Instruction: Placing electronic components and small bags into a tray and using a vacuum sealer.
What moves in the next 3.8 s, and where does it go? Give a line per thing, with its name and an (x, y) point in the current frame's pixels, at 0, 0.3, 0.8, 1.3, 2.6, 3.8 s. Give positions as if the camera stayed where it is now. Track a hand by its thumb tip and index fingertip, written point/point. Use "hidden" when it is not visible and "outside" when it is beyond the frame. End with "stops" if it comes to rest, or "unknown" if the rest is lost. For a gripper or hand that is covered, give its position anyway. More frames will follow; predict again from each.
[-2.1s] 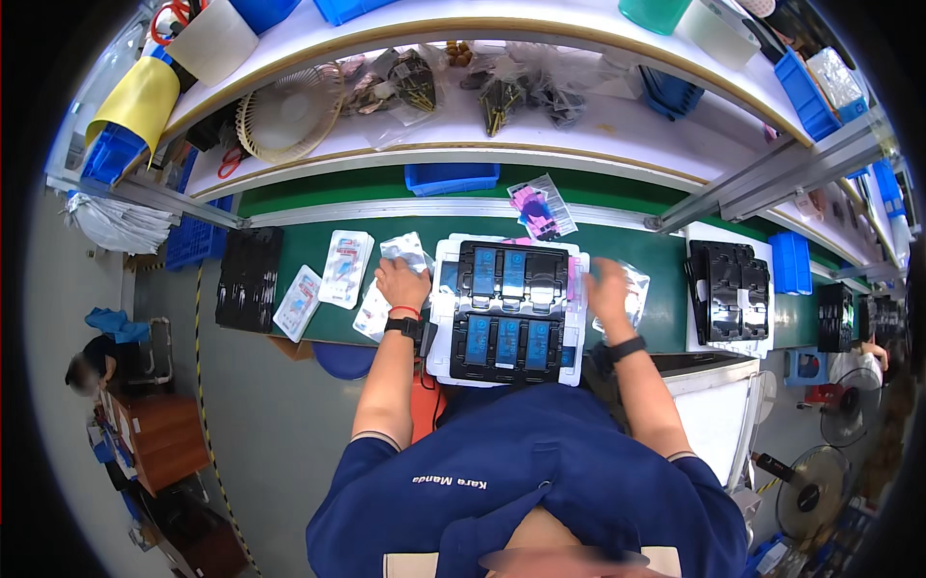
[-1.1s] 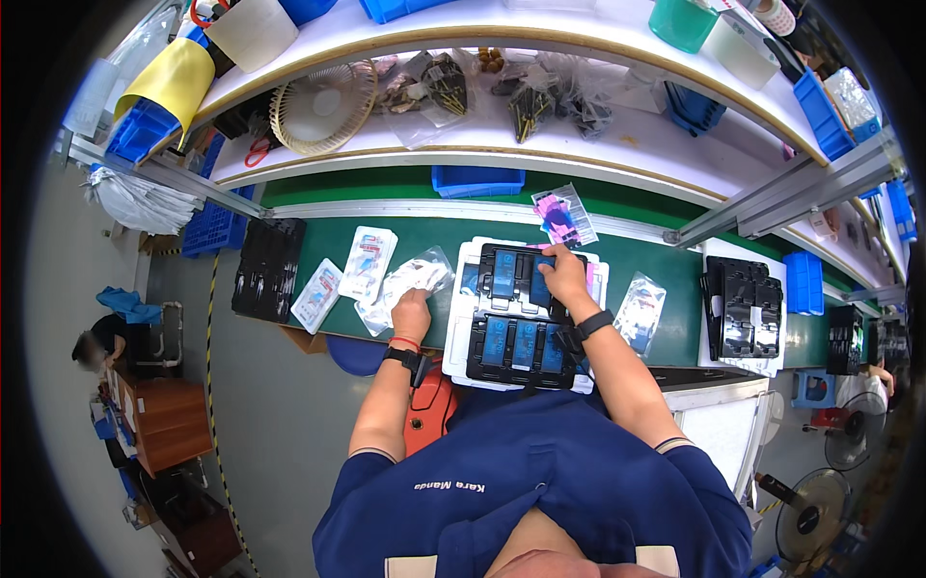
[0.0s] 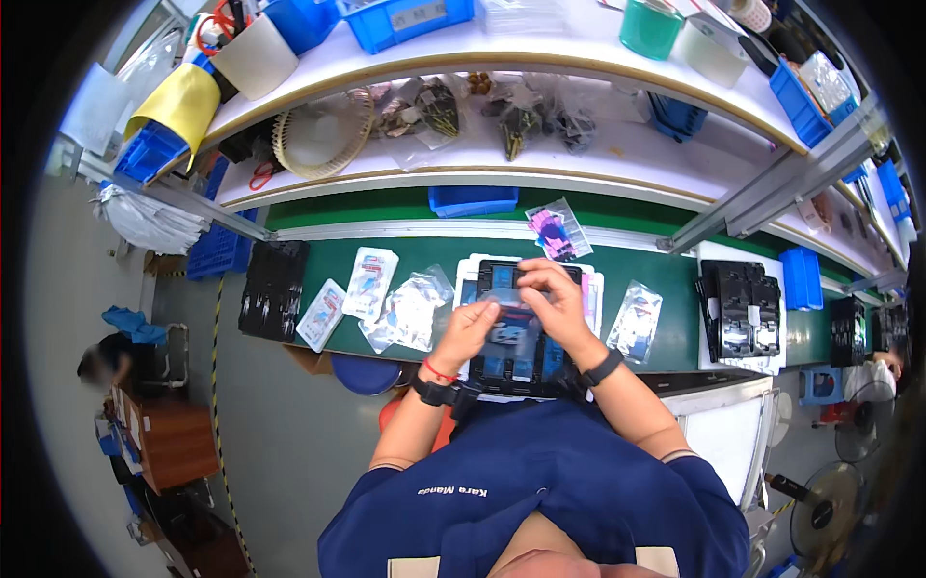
blue phone battery: (512, 329) (593, 335) (639, 326) (639, 326) (639, 326) hidden
blue phone battery: (502, 277) (502, 277) (502, 277) hidden (533, 338) (648, 320)
clear printed plastic bag: (509, 322) (601, 320) (640, 319) (640, 319) (640, 319) hidden
clear printed plastic bag: hidden (415, 304) (419, 304) (415, 299) (536, 328) (648, 316)
left hand: (494, 307)/(508, 312) (483, 300)/(472, 283) (433, 320)/(433, 318) (438, 311)/(434, 311) (512, 324)/(520, 322) (428, 326)/(426, 312)
right hand: (521, 294)/(525, 280) (614, 287)/(607, 290) (501, 289)/(513, 276) (480, 279)/(499, 256) (544, 305)/(550, 286) (542, 352)/(557, 326)

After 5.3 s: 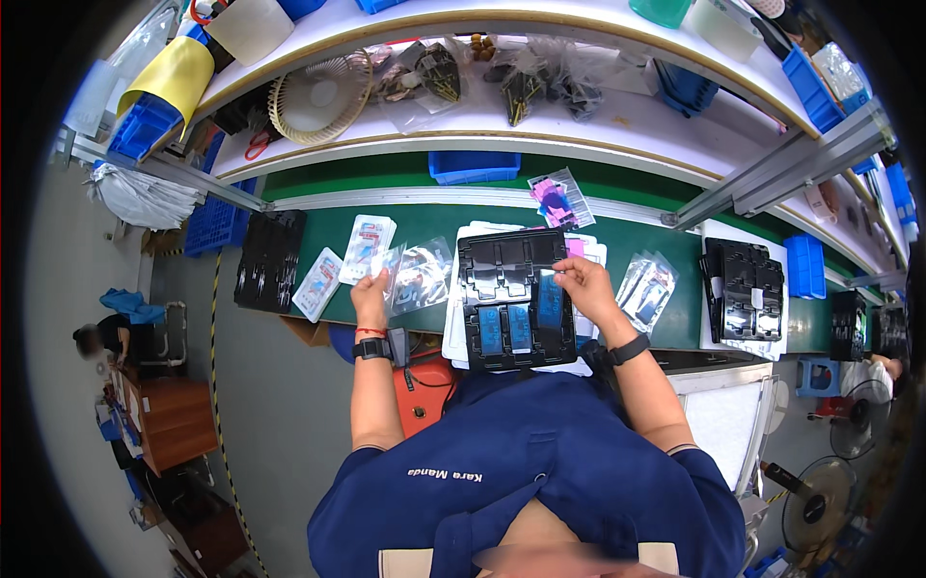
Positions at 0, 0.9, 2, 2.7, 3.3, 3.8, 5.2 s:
blue phone battery: (550, 299) (506, 254) (635, 298) (643, 296) (643, 296) (643, 296) hidden
blue phone battery: (491, 331) (491, 331) (491, 331) (491, 331) (497, 298) (504, 259) (622, 287)
clear printed plastic bag: (385, 270) (468, 256) (640, 288) (645, 289) (645, 289) (645, 289) hidden
clear printed plastic bag: hidden hidden (416, 260) (416, 260) (413, 266) (467, 273) (623, 281)
left hand: (389, 272)/(390, 278) (447, 272)/(444, 274) (399, 286)/(401, 270) (425, 305)/(428, 285) (417, 296)/(417, 291) (445, 286)/(442, 286) (492, 338)/(489, 300)
right hand: (555, 279)/(557, 271) (525, 247)/(525, 239) (648, 270)/(662, 257) (504, 326)/(492, 320) (502, 309)/(498, 308) (519, 257)/(522, 237) (523, 317)/(529, 299)

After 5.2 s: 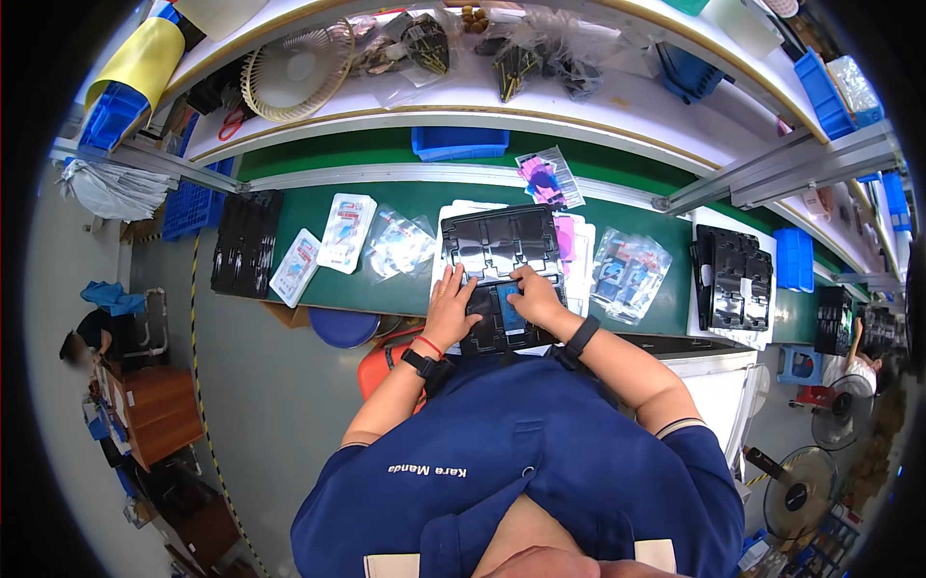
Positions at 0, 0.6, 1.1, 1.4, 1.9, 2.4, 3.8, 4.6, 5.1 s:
blue phone battery: (511, 308) (496, 280) (478, 273) (465, 262) (535, 292) (561, 281) (527, 284) (562, 268) (569, 283)
clear printed plastic bag: (401, 246) (401, 246) (401, 246) (401, 246) (401, 246) (398, 245) (529, 271) (556, 248) (560, 258)
left hand: (477, 320)/(475, 281) (498, 291)/(509, 284) (489, 283)/(499, 274) (470, 269)/(482, 266) (493, 287)/(496, 280) (399, 279)/(410, 263) (476, 239)/(512, 244) (478, 214)/(510, 209) (493, 216)/(532, 206)
right hand: (509, 298)/(516, 280) (518, 266)/(522, 243) (528, 281)/(533, 279) (525, 293)/(533, 295) (541, 276)/(571, 222) (570, 265)/(600, 226) (561, 264)/(594, 232) (566, 285)/(600, 271) (595, 284)/(593, 279)

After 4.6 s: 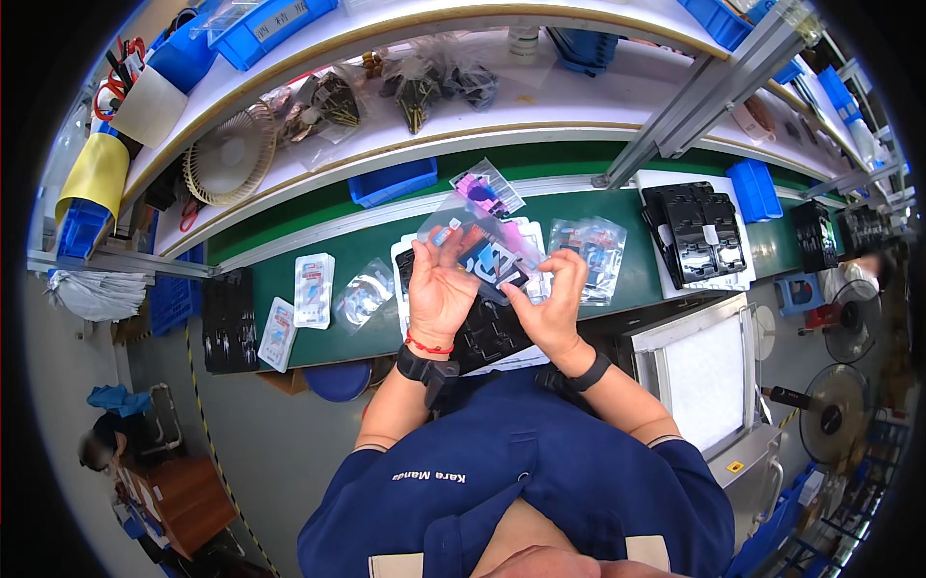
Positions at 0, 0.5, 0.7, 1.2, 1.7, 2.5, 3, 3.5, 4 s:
blue phone battery: hidden hidden hidden hidden hidden hidden (700, 344) (725, 368) (734, 377)
blue phone battery: (496, 270) (505, 281) (537, 269) (615, 318) (723, 336) (734, 337) stops
clear printed plastic bag: hidden hidden hidden hidden hidden hidden (708, 342) (730, 364) (738, 373)
clear printed plastic bag: (479, 253) (484, 260) (522, 245) (618, 296) (734, 336) stops
left hand: (411, 244)/(437, 230) (428, 241)/(458, 222) (502, 260)/(511, 234) (607, 314)/(607, 296) (550, 266)/(519, 241) (586, 261)/(582, 251) (673, 329)/(687, 308) (540, 246)/(521, 227) (539, 250)/(510, 233)
right hand: (513, 285)/(540, 262) (533, 275)/(531, 272) (560, 270)/(554, 267) (618, 326)/(619, 311) (722, 344)/(722, 340) (660, 311)/(660, 305) (713, 349)/(713, 340) (740, 366)/(729, 372) (748, 369)/(740, 380)

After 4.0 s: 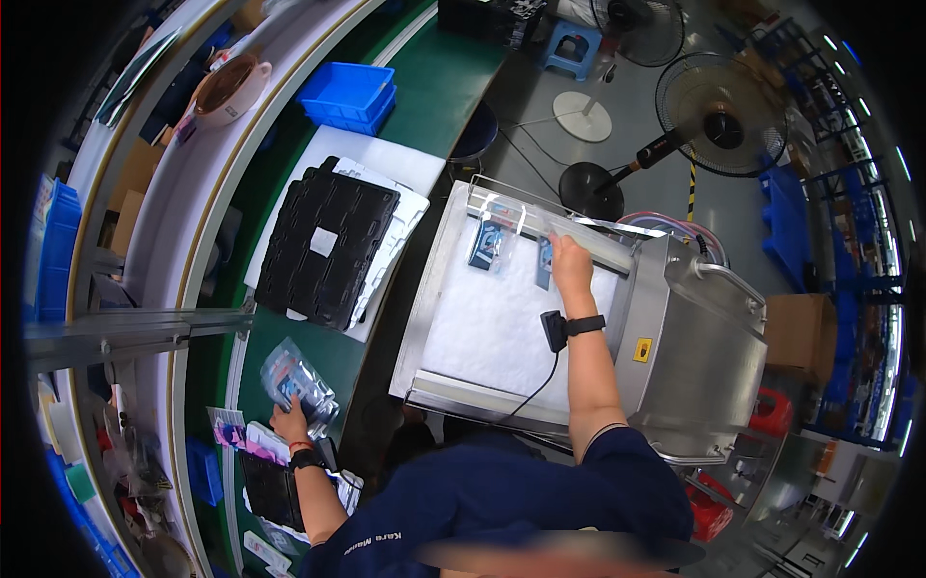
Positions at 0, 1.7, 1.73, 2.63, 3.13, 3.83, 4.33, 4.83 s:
blue phone battery: (546, 263) (527, 255) stops
blue battery in clear bag: (299, 383) (406, 330) (416, 325) (570, 264) stops
blue battery in clear bag: hidden (364, 353) (375, 353) (416, 350) (422, 355) (499, 337) (603, 272) (592, 270)
blue battery in clear bag: hidden hidden hidden hidden hidden (461, 341) (442, 351) (438, 349)
left hand: (294, 397)/(275, 407) (378, 363)/(382, 342) (387, 359)/(392, 339) (410, 358)/(413, 338) (412, 362)/(414, 344) (477, 349)/(477, 333) (450, 355)/(450, 339) (446, 356)/(445, 338)
right hand: (551, 236)/(560, 251) (417, 328)/(419, 327) (430, 325)/(432, 324) (580, 262)/(583, 264) (579, 255)/(581, 256) (498, 328)/(492, 325) (605, 276)/(606, 277) (596, 276)/(603, 273)

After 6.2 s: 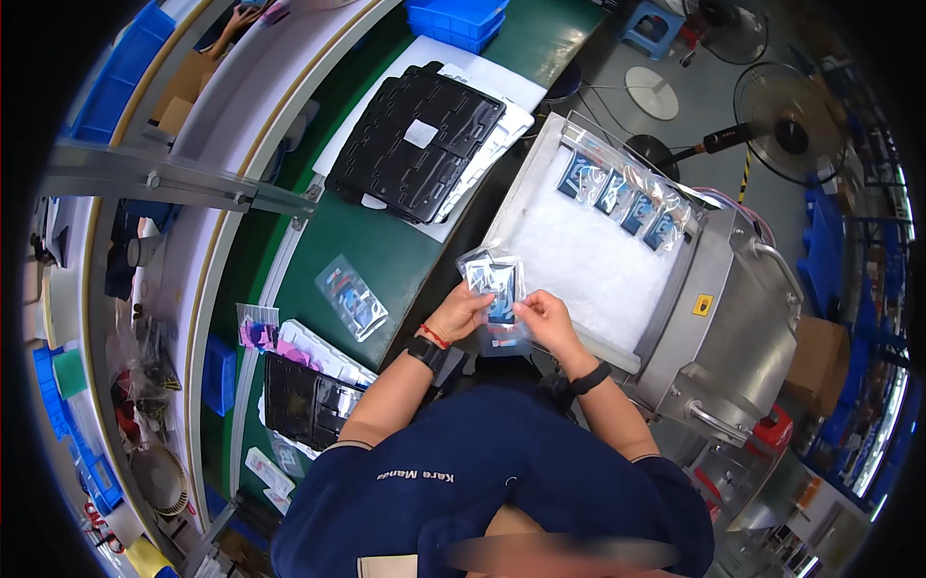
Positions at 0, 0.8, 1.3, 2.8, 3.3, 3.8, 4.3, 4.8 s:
blue battery in clear bag: (498, 298) (487, 310) (479, 273) (522, 274) stops
blue battery in clear bag: (488, 289) (479, 321) (481, 269) (510, 297) (563, 288) stops
blue battery in clear bag: (352, 298) (352, 298) (352, 298) (352, 298) (352, 298) (352, 290) (446, 295) (504, 316)
left hand: (494, 298)/(500, 275) (498, 310)/(499, 298) (493, 281)/(490, 264) (503, 281)/(507, 288) (451, 287)/(438, 270) (362, 297)/(335, 305) (433, 307)/(431, 295) (494, 316)/(505, 312)
right hand: (518, 305)/(522, 305) (518, 303)/(516, 270) (514, 290)/(519, 277) (527, 290)/(514, 287) (568, 289)/(568, 295) (568, 289)/(584, 280) (466, 280)/(472, 250) (517, 322)/(517, 316)

